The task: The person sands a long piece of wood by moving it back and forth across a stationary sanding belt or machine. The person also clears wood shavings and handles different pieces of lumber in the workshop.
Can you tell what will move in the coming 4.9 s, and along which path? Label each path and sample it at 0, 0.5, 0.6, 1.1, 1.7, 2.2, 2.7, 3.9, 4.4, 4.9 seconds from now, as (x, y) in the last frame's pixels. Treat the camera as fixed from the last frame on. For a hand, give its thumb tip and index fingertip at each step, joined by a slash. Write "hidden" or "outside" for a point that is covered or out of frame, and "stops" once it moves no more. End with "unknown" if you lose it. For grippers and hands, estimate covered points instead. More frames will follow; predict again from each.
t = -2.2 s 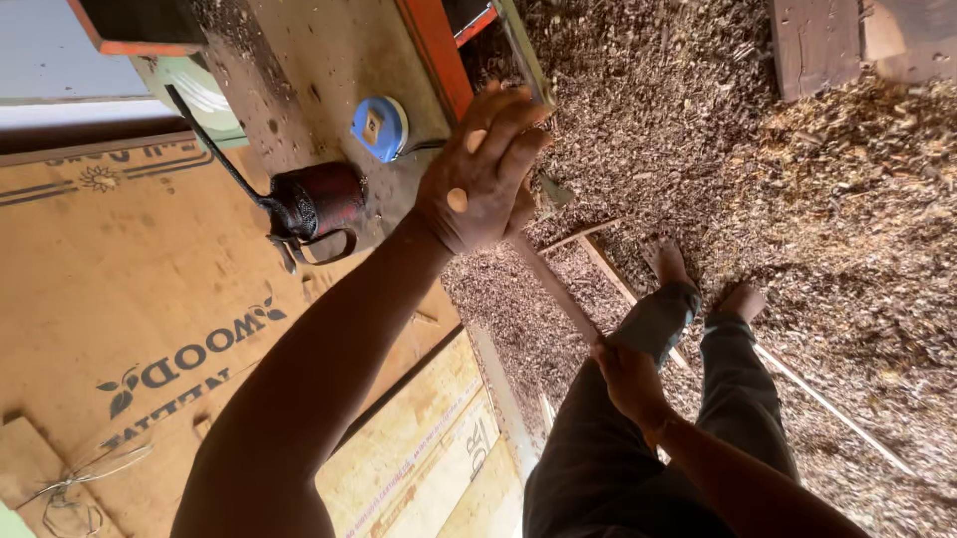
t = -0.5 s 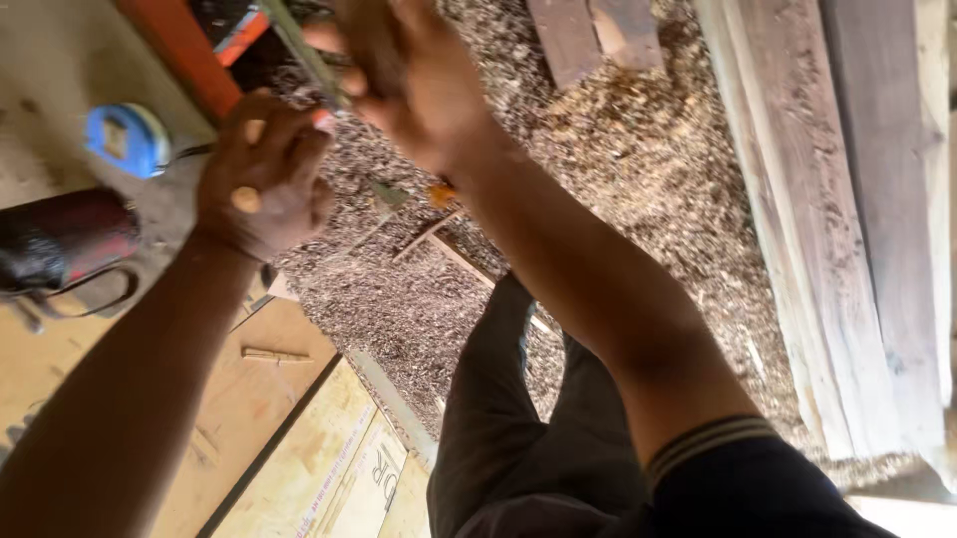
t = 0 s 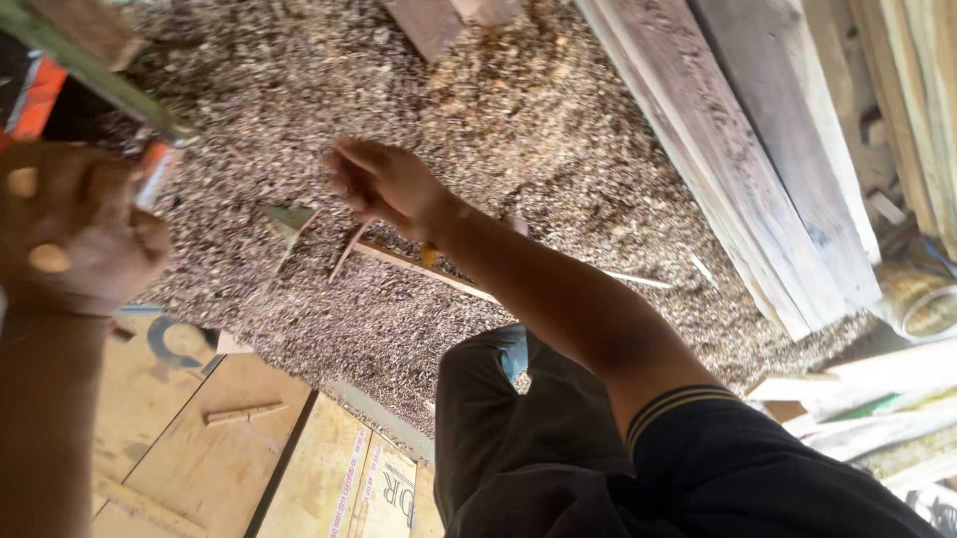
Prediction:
long pale wooden beam: (819, 120) (819, 120) (819, 120) (819, 120) (819, 120) (819, 120) (819, 120) (819, 120) (833, 219) (834, 214)
left hand: (128, 213)/(113, 195) (350, 308)/(317, 284) (437, 359)/(413, 335) (527, 492)/(496, 484) (768, 485)/(728, 464) (891, 524)/(852, 502) (823, 457)/(793, 444) (800, 494)/(781, 482) (787, 499)/(766, 493) (800, 495)/(784, 494)
right hand: (357, 146)/(347, 178) (694, 362)/(691, 379) (706, 409)/(700, 412) (752, 473)/(740, 473) (846, 502)/(830, 501) outside outside (863, 273)/(899, 247) (850, 261)/(893, 235) (855, 268)/(895, 239)

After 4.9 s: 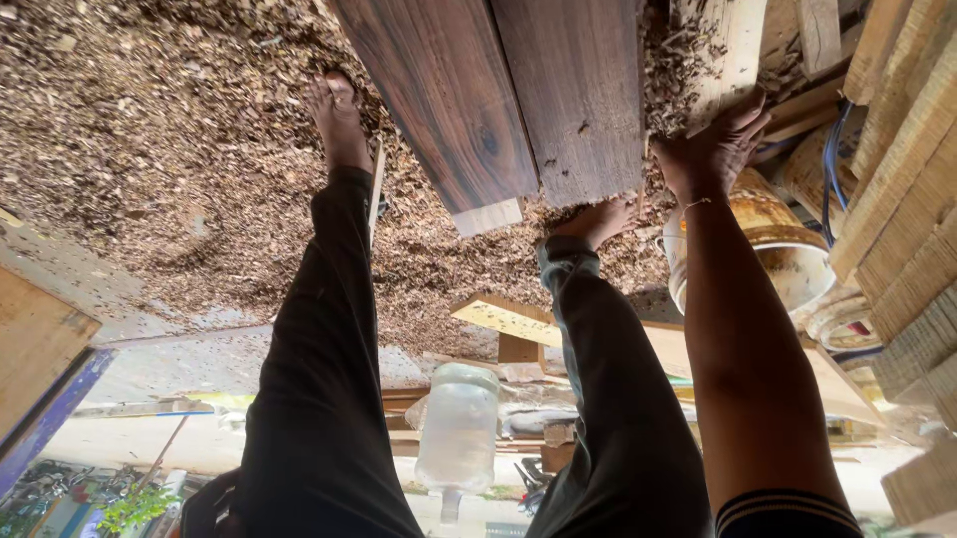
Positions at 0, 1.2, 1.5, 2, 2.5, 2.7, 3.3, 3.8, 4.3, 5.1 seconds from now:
left hand: (238, 492)/(214, 479) outside unknown
right hand: (668, 136)/(771, 87) outside outside unknown

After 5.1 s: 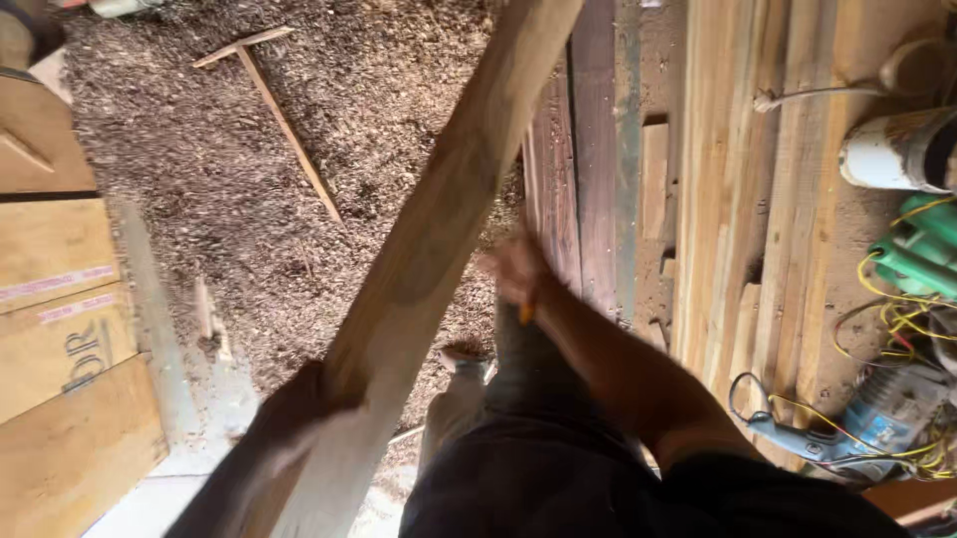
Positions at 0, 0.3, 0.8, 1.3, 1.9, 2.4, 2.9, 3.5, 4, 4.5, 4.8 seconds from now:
long pale wooden beam: (423, 247) (475, 260) (454, 306) (427, 303) (412, 296) (364, 309) (343, 278) (280, 288) (240, 336) (260, 342) (264, 332)
left hand: (371, 399)/(345, 378) (356, 435)/(349, 430) (365, 419)/(390, 442) (325, 452)/(346, 459) (278, 486)/(291, 481) (239, 470)/(256, 476) (212, 476)/(230, 490) (190, 509)/(213, 517) outside outside (278, 518)/(306, 536)
right hand: (527, 202)/(488, 229) (566, 156)/(512, 169) (482, 275)/(459, 281) (482, 243)/(459, 247) (401, 278)/(386, 288) (423, 255)/(402, 260) (397, 208)/(389, 196) (261, 251)/(274, 242) (183, 284)/(232, 265) (201, 276)/(244, 262) (217, 260)/(252, 254)

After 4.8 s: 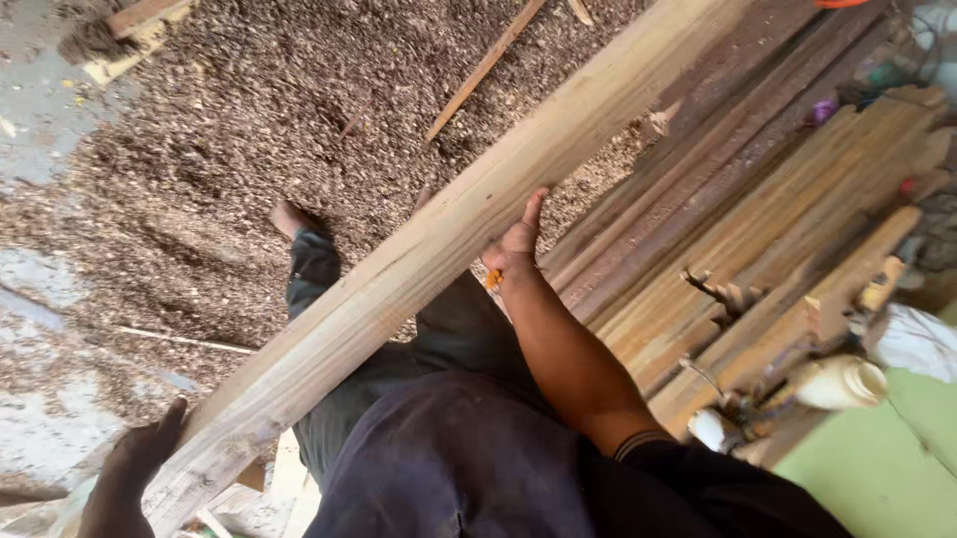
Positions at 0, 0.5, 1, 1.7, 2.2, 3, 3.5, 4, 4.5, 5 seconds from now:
long pale wooden beam: (441, 239) (447, 230) (447, 231) (454, 226) (478, 187) (476, 171) (480, 146) (462, 153) (452, 204) (456, 219)
left hand: (185, 392)/(175, 426) (238, 371)/(234, 399) (242, 364)/(237, 396) (268, 355)/(263, 378) (312, 296)/(305, 324) (354, 252)/(343, 285) (378, 230)/(370, 262) (386, 206)/(372, 232) (428, 175)/(402, 204) (408, 168)/(404, 183)
right hand: (549, 197)/(509, 181) (561, 160)/(537, 161) (563, 164)/(539, 169) (584, 138)/(557, 140) (648, 56)/(622, 69) (669, 98)/(622, 109) (666, 195)/(637, 206) (647, 213)/(625, 224) (644, 216)/(622, 226) (639, 192)/(620, 201)

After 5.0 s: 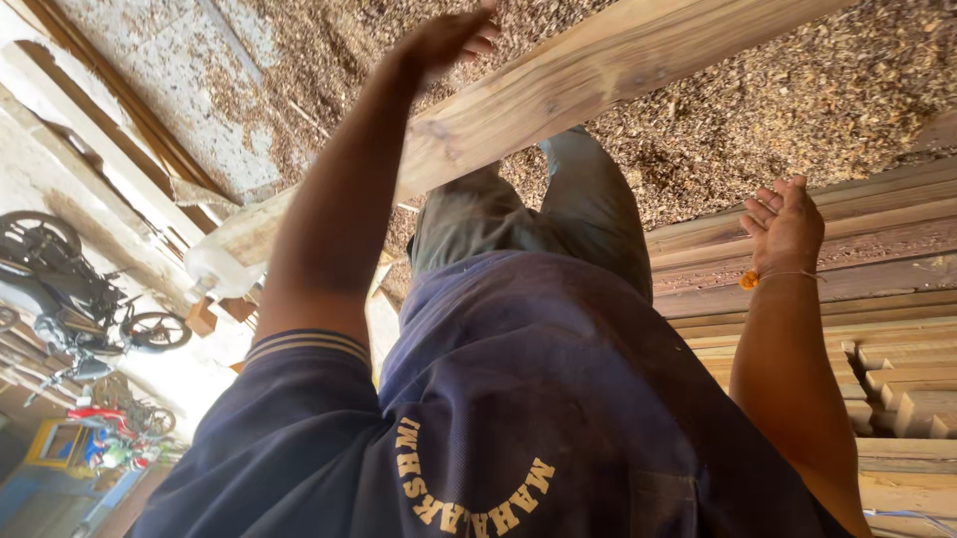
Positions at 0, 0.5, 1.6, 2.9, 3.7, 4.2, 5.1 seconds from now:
long pale wooden beam: (523, 102) (537, 96) (503, 110) (511, 105) (542, 88) (535, 94) (523, 83)
left hand: (480, 9)/(488, 35) (289, 196)/(282, 213) (277, 203)/(289, 200) (348, 190)/(359, 187) (397, 168)/(404, 175) (420, 161)/(425, 152) (290, 134)/(295, 107)
right hand: (804, 182)/(777, 186) (732, 185)/(718, 189) (638, 230)/(639, 229) (633, 241)/(630, 240) (632, 241)/(634, 239) (592, 214)/(600, 208) (491, 139)/(510, 127)

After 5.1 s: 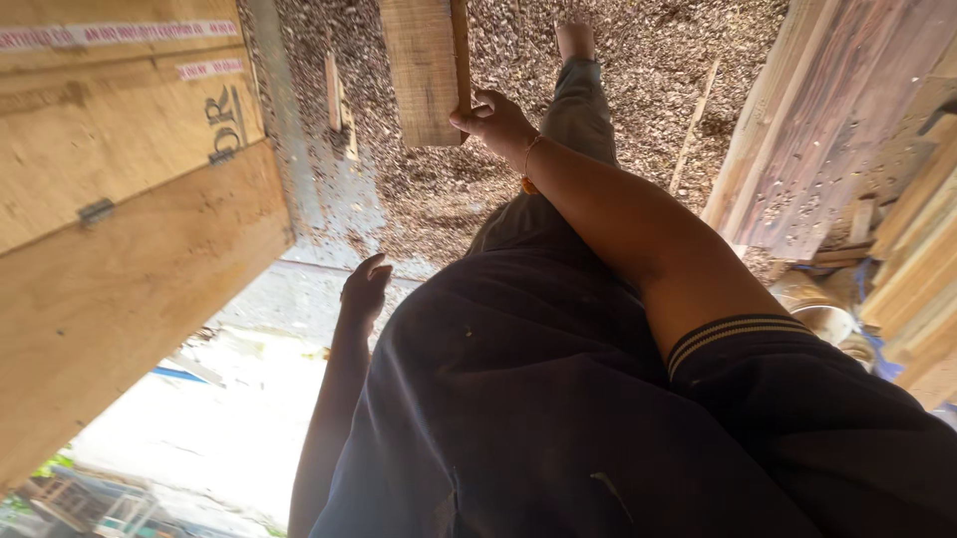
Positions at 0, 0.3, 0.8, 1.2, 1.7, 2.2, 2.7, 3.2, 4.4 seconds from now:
long pale wooden beam: (426, 67) (414, 30) outside outside outside outside outside outside outside
left hand: (389, 271)/(383, 256) (404, 247)/(401, 225) (393, 278)/(390, 266) (396, 244)/(396, 229) (387, 227)/(388, 214) (393, 176)/(392, 164) (388, 150)/(387, 140) (379, 140)/(378, 132) (419, 182)/(419, 176)
right hand: (454, 117)/(472, 99) (447, 90)/(455, 81) (445, 35)/(448, 32) outside outside outside outside outside outside

